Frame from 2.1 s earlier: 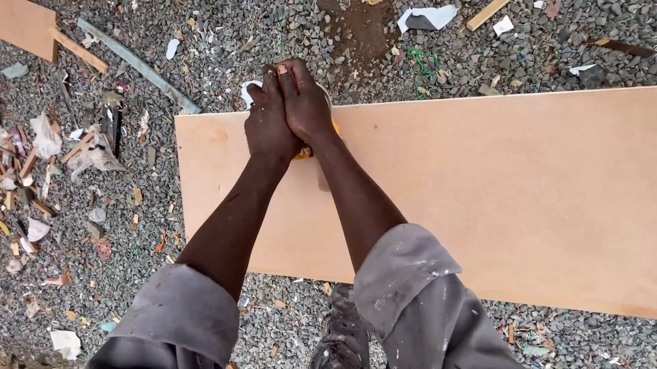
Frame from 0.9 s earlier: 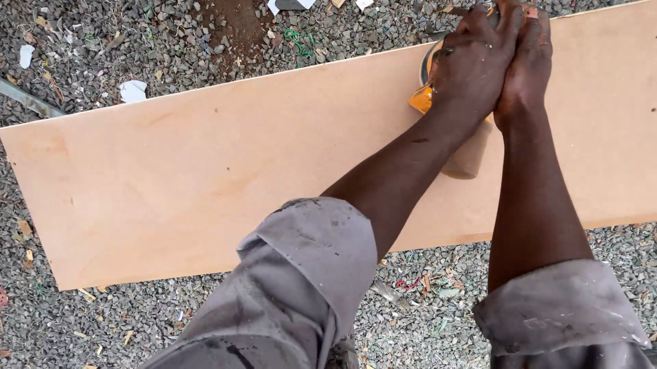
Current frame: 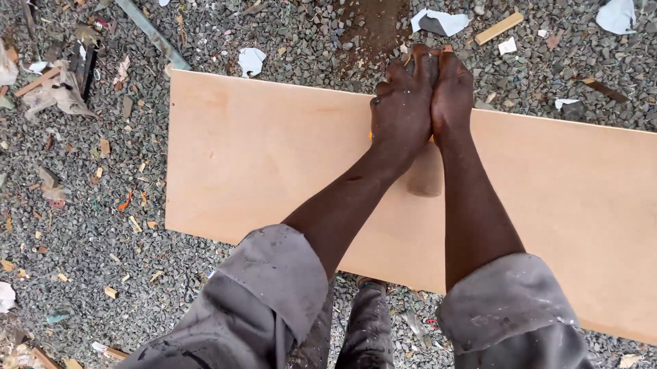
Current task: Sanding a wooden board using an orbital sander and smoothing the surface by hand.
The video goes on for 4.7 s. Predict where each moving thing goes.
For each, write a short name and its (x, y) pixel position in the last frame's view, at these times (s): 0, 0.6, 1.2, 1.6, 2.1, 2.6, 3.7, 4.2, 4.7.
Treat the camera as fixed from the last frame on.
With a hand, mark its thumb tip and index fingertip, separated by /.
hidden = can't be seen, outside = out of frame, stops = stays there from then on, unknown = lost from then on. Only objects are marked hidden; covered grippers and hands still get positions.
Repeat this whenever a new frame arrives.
orange orbital sander: (421, 119) (237, 96) (162, 90) (214, 96) (352, 129) (547, 151) outside (571, 145) (580, 149)
left hand: (424, 88)/(418, 50) (241, 80)/(206, 39) (167, 77)/(127, 37) (224, 82)/(196, 41) (370, 112)/(343, 66) (560, 132)/(571, 79) outside (579, 118)/(604, 74) (583, 126)/(601, 74)
right hand: (449, 51)/(428, 57) (224, 37)/(212, 45) (136, 34)/(146, 31) (204, 38)/(202, 53) (367, 64)/(347, 75) (612, 90)/(573, 106) outside (648, 86)/(603, 89) (654, 85)/(604, 90)

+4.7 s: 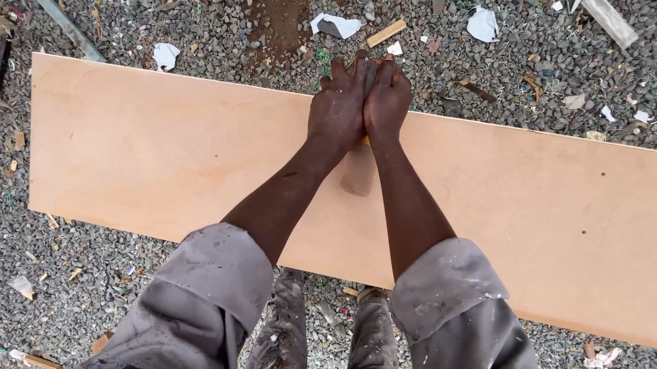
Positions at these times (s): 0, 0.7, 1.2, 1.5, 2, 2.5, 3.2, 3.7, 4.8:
orange orbital sander: (360, 119) (529, 170) (456, 136) (397, 120) (311, 114) (449, 122) (516, 151) (377, 123) (481, 138)
left hand: (366, 100)/(361, 51) (545, 137)/(566, 112) (463, 104)/(470, 75) (403, 97)/(399, 58) (314, 102)/(301, 59) (458, 102)/(465, 53) (539, 117)/(555, 94) (382, 93)/(374, 59) (489, 116)/(505, 68)
right hand: (391, 60)/(367, 66) (586, 128)/(581, 146) (500, 83)/(481, 95) (427, 60)/(404, 71) (328, 55)/(331, 80) (498, 64)/(469, 69) (580, 103)/(580, 128) (405, 62)/(392, 81) (541, 85)/(507, 86)

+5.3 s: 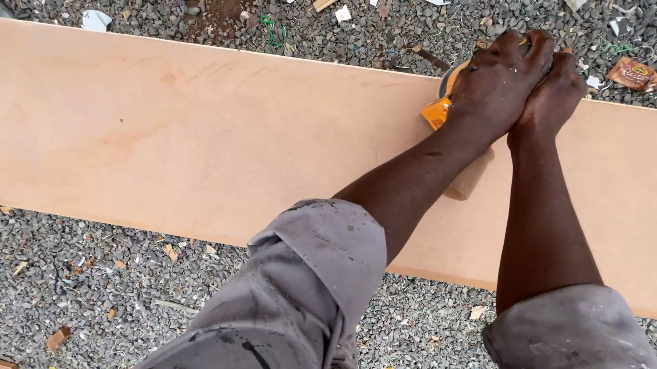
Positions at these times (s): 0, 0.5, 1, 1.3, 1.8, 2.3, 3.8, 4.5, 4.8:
orange orbital sander: (483, 109) (395, 85) (323, 72) (398, 74) (532, 111) (536, 119) (480, 99) (483, 92) (408, 79)
left hand: (516, 60)/(528, 35) (418, 39)/(414, 6) (334, 49)/outside (407, 54)/outside (576, 69)/(596, 38) (592, 70)/(603, 46) (488, 72)/(501, 16) (495, 57)/(511, 10) (417, 50)/outside
right hand: (555, 56)/(547, 75) (451, 19)/(446, 45) outside/(338, 20) (453, 7)/(420, 9) (619, 59)/(607, 88) (616, 71)/(613, 96) (533, 31)/(514, 52) (543, 22)/(517, 42) (448, 3)/(427, 23)

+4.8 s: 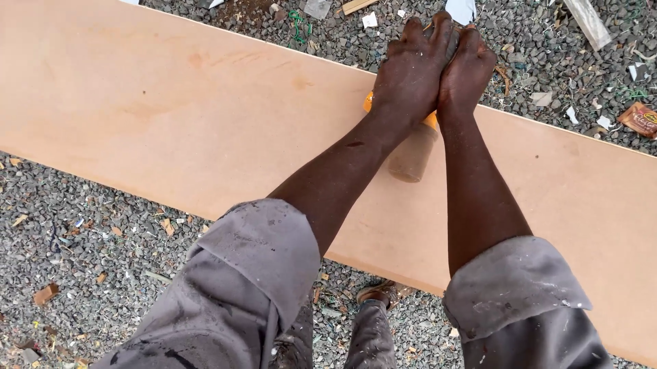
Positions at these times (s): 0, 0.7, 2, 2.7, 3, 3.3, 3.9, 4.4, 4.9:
orange orbital sander: (420, 96) (417, 106) (579, 156) (439, 137) (535, 153) (559, 168) (468, 134) (502, 146) (559, 160)
left hand: (433, 69)/(438, 19) (423, 92)/(435, 28) (595, 125)/(636, 86) (450, 121)/(454, 59) (548, 129)/(570, 98) (589, 140)/(614, 107) (480, 116)/(490, 60) (537, 118)/(557, 75) (607, 127)/(639, 93)
right hand: (468, 30)/(445, 46) (468, 47)/(441, 59) outside/(637, 119) (496, 74)/(462, 79) (613, 94)/(606, 129) (641, 123)/(620, 140) (530, 76)/(499, 91) (580, 102)/(557, 86) (646, 107)/(638, 121)

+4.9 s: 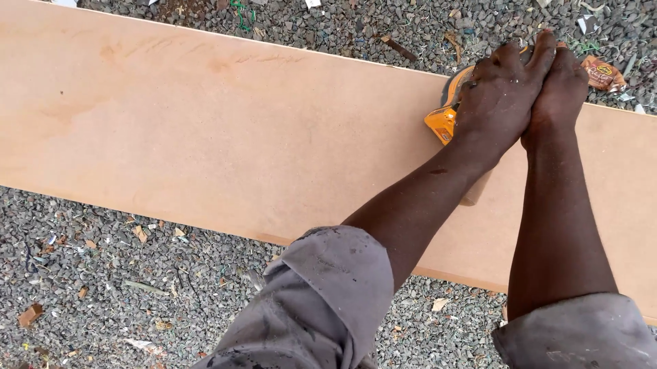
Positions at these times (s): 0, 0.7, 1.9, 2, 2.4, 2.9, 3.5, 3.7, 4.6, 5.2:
orange orbital sander: (485, 115) (354, 84) (428, 84) (429, 78) (443, 89) (422, 84) (425, 80) (419, 81) (307, 67) (342, 75)
left hand: (522, 73)/(541, 31) (370, 55)/outside (455, 58)/outside (453, 54)/outside (468, 66)/(489, 5) (444, 59)/outside (447, 54)/outside (442, 56)/outside (322, 43)/outside (361, 48)/outside
right hand: (561, 49)/(554, 64) (389, 0)/(380, 36) (498, 8)/(468, 36) (497, 6)/(463, 32) (511, 17)/(483, 46) (486, 7)/(452, 24) (486, 5)/(464, 36) (477, 5)/(460, 40) outside/(312, 6) outside/(358, 17)

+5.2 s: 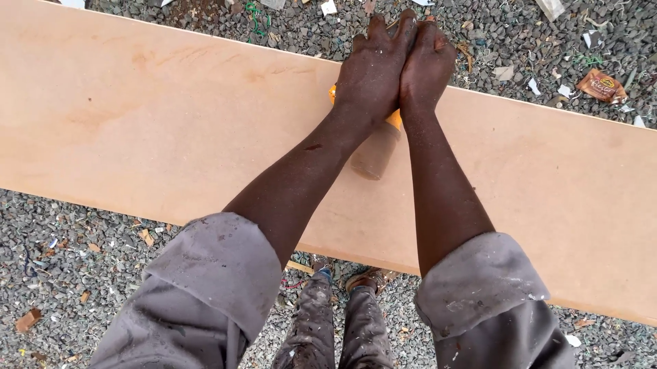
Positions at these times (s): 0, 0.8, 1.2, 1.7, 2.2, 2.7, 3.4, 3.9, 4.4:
orange orbital sander: (385, 94) (398, 99) (368, 85) (365, 82) (421, 115) (335, 212) (361, 237) (424, 284) (373, 302)
left hand: (405, 69)/(410, 13) (419, 76)/(422, 19) (385, 59)/(385, 3) (382, 60)/outside (441, 87)/(454, 42) (346, 200)/(354, 151) (367, 228)/(399, 194) (440, 280)/(482, 273) (384, 303)/(423, 293)
right hand: (430, 23)/(406, 41) (444, 28)/(423, 52) (408, 9)/(384, 31) (404, 5)/(378, 22) (474, 57)/(460, 80) (372, 162)/(348, 163) (412, 205)/(391, 197) (493, 281)/(470, 261) (435, 314)/(424, 283)

